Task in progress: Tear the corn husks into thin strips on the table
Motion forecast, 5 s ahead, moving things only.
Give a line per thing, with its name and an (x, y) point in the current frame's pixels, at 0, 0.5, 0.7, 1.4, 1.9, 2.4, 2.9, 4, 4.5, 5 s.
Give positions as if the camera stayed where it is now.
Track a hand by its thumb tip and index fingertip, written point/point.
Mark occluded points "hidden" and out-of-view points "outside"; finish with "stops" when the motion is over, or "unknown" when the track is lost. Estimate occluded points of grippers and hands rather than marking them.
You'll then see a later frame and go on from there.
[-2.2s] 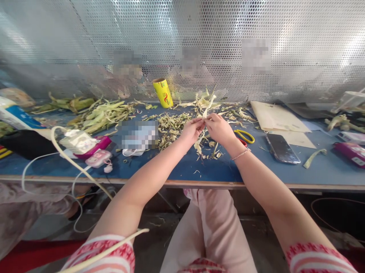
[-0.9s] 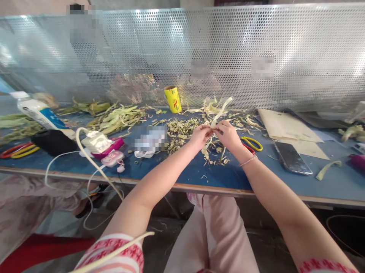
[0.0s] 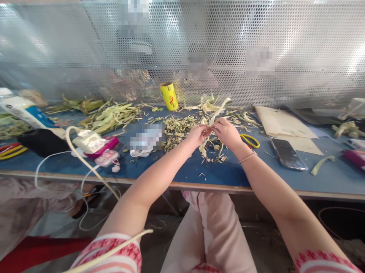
long pale corn husk strip: (217, 113) (219, 113) (221, 114) (221, 119) (222, 123) (224, 126) (221, 117) (220, 117) (218, 119) (213, 117)
left hand: (209, 128)/(207, 126) (209, 126)/(208, 123) (211, 128)/(209, 123) (212, 126)/(208, 123) (213, 126)/(210, 124) (211, 124)/(207, 122) (208, 123)/(205, 121) (209, 127)/(209, 121) (206, 122)/(203, 121) (203, 120)/(198, 119)

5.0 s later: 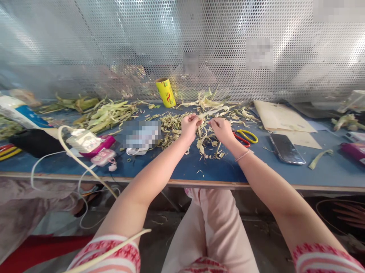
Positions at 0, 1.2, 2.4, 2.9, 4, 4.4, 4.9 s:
long pale corn husk strip: (210, 113) (220, 118) (219, 117) (218, 116) (223, 112) (223, 117) (208, 116)
left hand: (200, 116)/(195, 115) (210, 125)/(207, 120) (213, 121)/(207, 119) (212, 120)/(204, 120) (211, 119)/(209, 119) (213, 119)/(210, 120) (200, 112)/(198, 116)
right hand: (212, 121)/(208, 125) (211, 117)/(209, 119) (209, 116)/(209, 121) (207, 121)/(209, 125) (207, 119)/(213, 120) (207, 120)/(214, 121) (237, 136)/(238, 131)

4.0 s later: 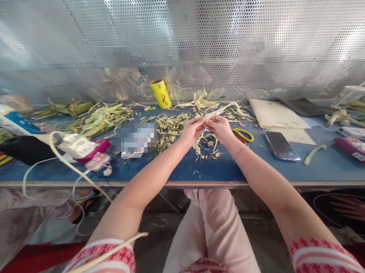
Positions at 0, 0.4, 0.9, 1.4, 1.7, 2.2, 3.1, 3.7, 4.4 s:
long pale corn husk strip: (217, 112) (218, 117) (204, 116) (197, 110) (191, 105) (185, 104) (195, 109) (193, 115) (195, 117)
scissors with red and yellow handles: (241, 135) (241, 135) (234, 136) (231, 127) (228, 121) (208, 128) (205, 128) (207, 129) (211, 128)
left hand: (206, 119)/(204, 119) (207, 120)/(204, 120) (195, 112)/(193, 117) (190, 115)/(188, 117) (186, 112)/(183, 115) (180, 110)/(177, 112) (191, 114)/(191, 115) (194, 114)/(192, 116) (194, 115)/(193, 116)
right hand: (201, 120)/(208, 121) (202, 120)/(208, 121) (233, 135)/(233, 130) unknown

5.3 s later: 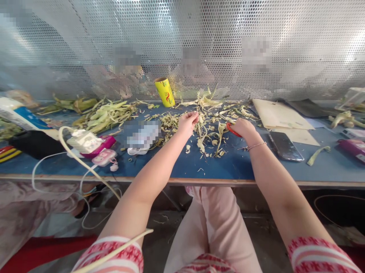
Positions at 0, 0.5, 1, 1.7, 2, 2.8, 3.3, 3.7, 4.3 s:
long pale corn husk strip: (198, 114) (197, 115) (205, 119) (207, 118) (205, 115) (210, 119) (210, 120) (210, 120) hidden
scissors with red and yellow handles: (231, 127) (235, 132) (249, 132) stops
left hand: (200, 111)/(197, 113) (198, 112)/(197, 114) (209, 115)/(205, 117) (210, 116)/(205, 119) (204, 113)/(202, 114) (211, 121)/(210, 118) (212, 122)/(209, 122) (212, 122)/(207, 123) (188, 114)/(188, 117)
right hand: (228, 124)/(235, 124) (234, 129)/(240, 125) (203, 121)/(205, 126) (206, 118)/(203, 121) (212, 117)/(207, 118) (209, 119)/(211, 120) (209, 119)/(212, 120) (211, 120)/(213, 121) (213, 119)/(216, 120)

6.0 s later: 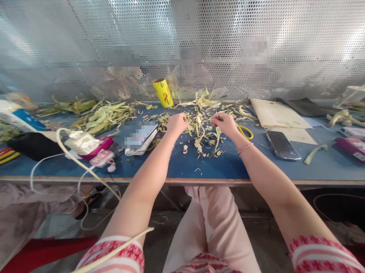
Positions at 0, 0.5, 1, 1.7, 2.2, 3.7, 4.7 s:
short corn husk piece: hidden (190, 128) (193, 119) (199, 113) (206, 114) (203, 117) (205, 121)
left hand: (184, 123)/(186, 122) (186, 130)/(191, 131) (194, 124)/(197, 123) (201, 116)/(201, 114) (208, 118)/(210, 117) (206, 117)/(203, 119) (208, 123)/(205, 124)
right hand: (209, 120)/(212, 121) (209, 120)/(212, 121) (210, 116)/(213, 117) (211, 114)/(211, 115) (208, 115)/(209, 116) (206, 120)/(204, 121) (208, 121)/(203, 123)

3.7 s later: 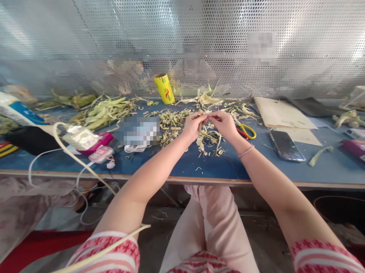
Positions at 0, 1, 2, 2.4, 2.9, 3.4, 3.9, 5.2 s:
right hand: (208, 118)/(206, 118) (210, 119)/(206, 121) (212, 117)/(208, 120) (213, 118)/(210, 122) (212, 117)/(210, 119) (210, 118)/(210, 119) (212, 119)/(210, 121) (210, 118)/(217, 125)

